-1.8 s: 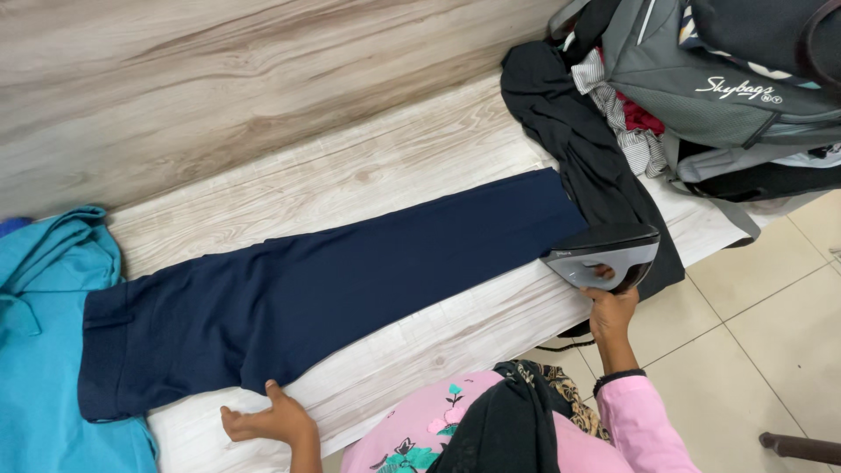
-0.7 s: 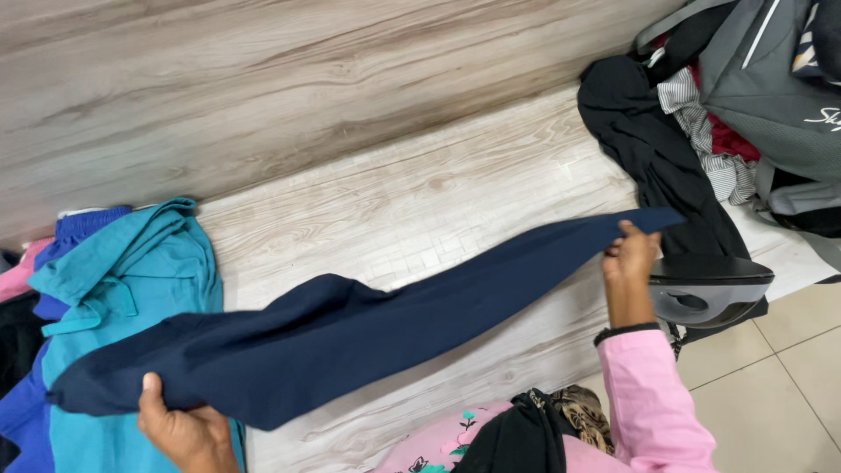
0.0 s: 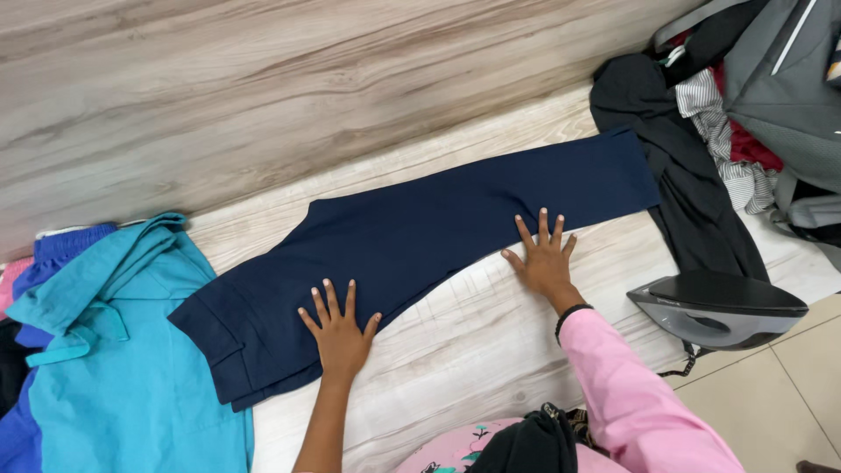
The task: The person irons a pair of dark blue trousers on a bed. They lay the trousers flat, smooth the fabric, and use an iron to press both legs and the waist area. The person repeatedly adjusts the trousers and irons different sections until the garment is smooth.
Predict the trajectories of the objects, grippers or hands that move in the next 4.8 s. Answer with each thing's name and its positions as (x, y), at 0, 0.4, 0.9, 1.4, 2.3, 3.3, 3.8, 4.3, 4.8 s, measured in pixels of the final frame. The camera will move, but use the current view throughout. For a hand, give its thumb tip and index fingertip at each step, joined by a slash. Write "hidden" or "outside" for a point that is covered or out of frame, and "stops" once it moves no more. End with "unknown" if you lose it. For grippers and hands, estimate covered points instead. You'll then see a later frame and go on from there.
dark blue trousers: (401, 243) (391, 264) (410, 278) (422, 279) stops
grey and black iron: (719, 311) (719, 311) (719, 311) (720, 304) (508, 261) (533, 246) (575, 246) (633, 240) (677, 254)
left hand: (376, 308)/(346, 280) (323, 329)/(298, 303) (396, 332)/(373, 300) (411, 332)/(387, 306) (465, 283)/(447, 252) (479, 250)/(469, 223) (474, 252)/(468, 224) (471, 253)/(464, 225) (467, 255)/(461, 228)
right hand: (505, 248)/(521, 215) (513, 285)/(527, 257) (558, 250)/(565, 231) (672, 322)/(721, 314) (499, 243)/(509, 211) (524, 235)/(536, 205) (568, 238)/(582, 206) (630, 227)/(649, 198) (676, 241)/(702, 216)

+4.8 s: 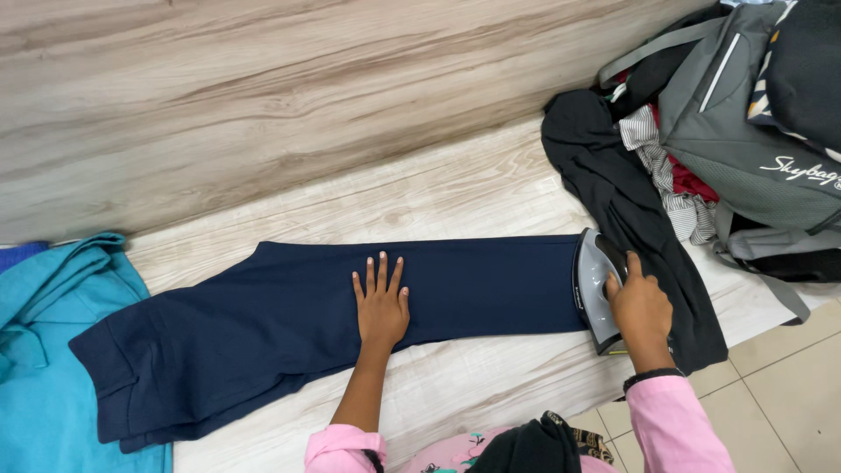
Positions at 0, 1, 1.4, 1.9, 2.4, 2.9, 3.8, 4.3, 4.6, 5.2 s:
grey and black iron: (602, 289) (405, 327) (462, 299) (559, 296) (372, 356) (342, 329) (250, 393) (184, 406) (138, 417) (137, 403)
left hand: (404, 286)/(399, 259) (356, 356)/(340, 334) (396, 365)/(382, 336) (422, 399)/(420, 363) (329, 416)/(312, 386) (307, 426)/(296, 396) (175, 406)/(133, 417) (157, 417)/(150, 425) (131, 433)/(127, 439) (114, 444)/(121, 436)
right hand: (608, 275)/(632, 251) (399, 319)/(399, 281) (462, 286)/(467, 252) (566, 287)/(575, 250) (373, 350)/(375, 306) (344, 316)/(349, 282) (270, 385)/(269, 344) (203, 402)/(216, 357) (163, 414)/(159, 372) (163, 403)/(160, 362)

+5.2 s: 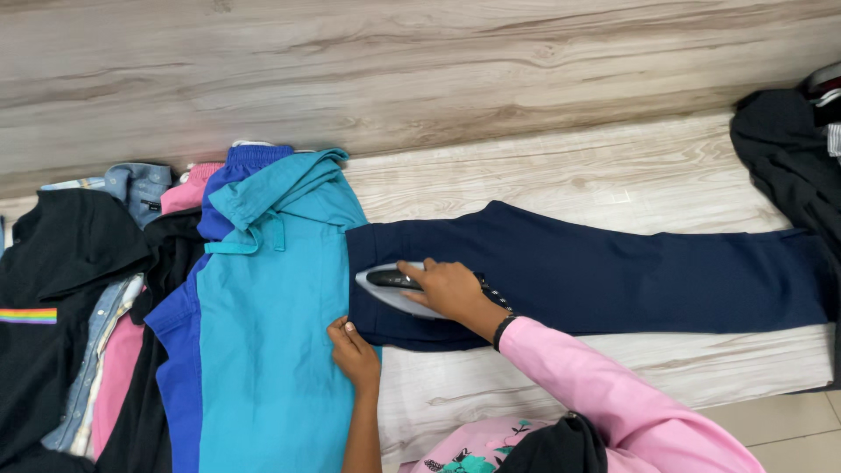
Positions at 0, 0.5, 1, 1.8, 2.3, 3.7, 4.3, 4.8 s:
grey and black iron: (403, 288) (394, 270) (466, 249) (425, 324) (504, 348) (507, 257) (550, 260) (493, 293)
left hand: (348, 323)/(347, 319) (361, 319)/(357, 329) (359, 321)/(360, 335) (356, 322)/(357, 330) (358, 305)/(350, 318) (385, 281)/(371, 253) (385, 293)/(374, 266) (394, 302)/(387, 276)
right hand: (402, 296)/(399, 262) (392, 271)/(395, 238) (459, 237)/(474, 211) (421, 330)/(412, 297) (500, 356)/(488, 319) (504, 249)/(511, 220) (543, 248)/(556, 224) (488, 283)/(491, 251)

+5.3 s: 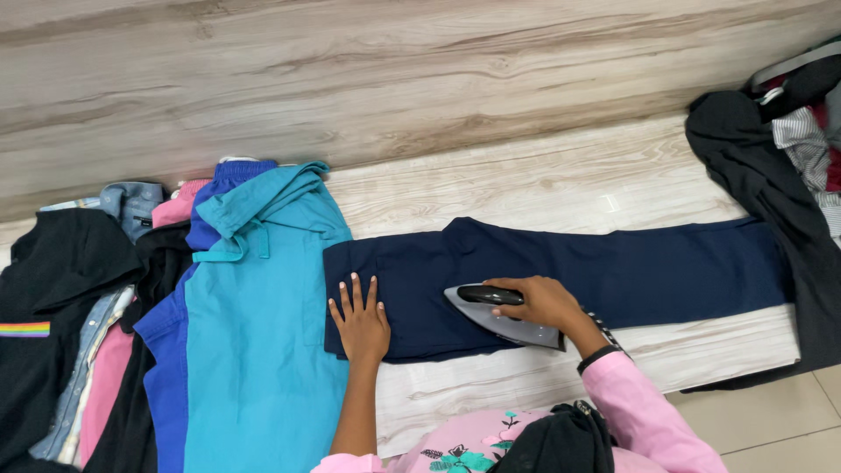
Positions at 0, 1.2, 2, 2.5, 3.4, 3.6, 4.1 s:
grey and black iron: (502, 313) (603, 288) (520, 249) (615, 263) (649, 274) (712, 265) (675, 263)
left hand: (379, 303)/(372, 278) (473, 305)/(461, 275) (442, 282)/(432, 258) (441, 281)/(431, 257) (483, 280)/(470, 256) (483, 277)/(472, 253) (590, 281)/(574, 250)
right hand: (493, 316)/(486, 284) (595, 276)/(615, 256) (517, 244)/(523, 217) (612, 250)/(624, 226) (647, 260)/(659, 237) (707, 249)/(724, 231) (674, 252)/(687, 226)

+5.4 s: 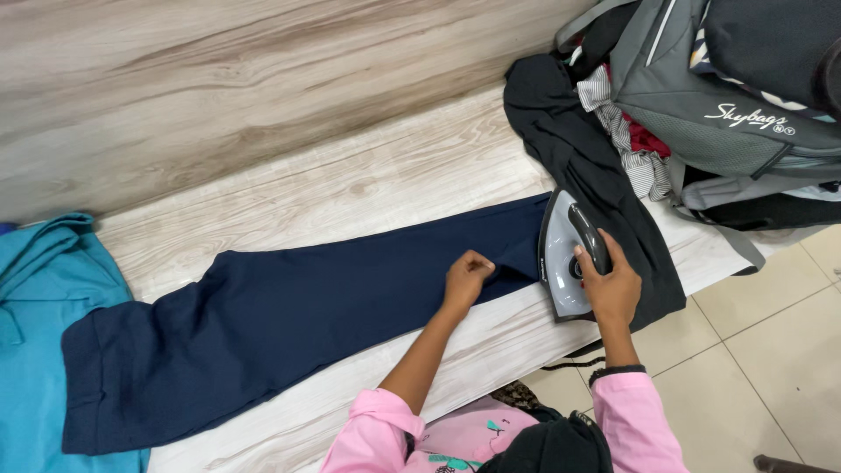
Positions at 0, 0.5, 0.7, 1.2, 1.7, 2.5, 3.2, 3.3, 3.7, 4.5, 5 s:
dark blue trousers: (315, 305) (320, 299) (293, 312) (293, 312) (293, 312) (293, 312) (293, 312) (293, 312) (293, 312) (296, 323) (300, 323)
grey and black iron: (572, 255) (516, 262) (426, 297) (368, 286) (374, 291) (447, 268) (525, 245) (528, 247) (539, 248) (384, 288) (454, 300)
left hand: (492, 266)/(490, 266) (217, 310)/(210, 308) (289, 314)/(271, 300) (352, 333)/(336, 303) (367, 325)/(348, 277) unknown
right hand: (576, 249)/(600, 233) (512, 258)/(534, 232) (424, 290)/(436, 253) (360, 271)/(365, 234) (366, 279)/(374, 243) (442, 252)/(451, 220) (523, 226)/(536, 196) (527, 224)/(540, 194) (540, 232)/(557, 203) (378, 277)/(386, 241) (453, 293)/(464, 255)

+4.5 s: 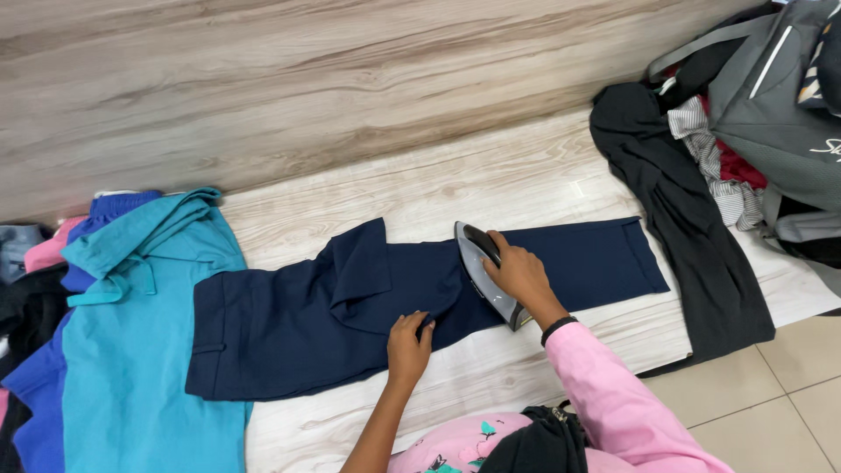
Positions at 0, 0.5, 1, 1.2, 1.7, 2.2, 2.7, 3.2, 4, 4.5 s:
dark blue trousers: (394, 300) (395, 301) (394, 292) (373, 289) stops
grey and black iron: (488, 272) (551, 290) (552, 290) (557, 289) (433, 304) (381, 290) (351, 295) (453, 291) (445, 314) (329, 308)
left hand: (431, 322)/(429, 313) (350, 271)/(349, 262) (389, 229)/(392, 188) (394, 318)/(384, 288) (361, 360)/(342, 334) (353, 366)/(333, 338) (348, 369)/(328, 339) (350, 369)/(333, 342) (317, 393)/(302, 367) (311, 398)/(301, 375)
right hand: (483, 262)/(492, 230) (551, 283)/(564, 250) (554, 284)/(565, 250) (557, 284)/(570, 250) (428, 303)/(434, 261) (373, 278)/(380, 244) (348, 288)/(352, 254) (451, 276)/(467, 250) (438, 311)/(448, 272) (319, 304)/(321, 269)

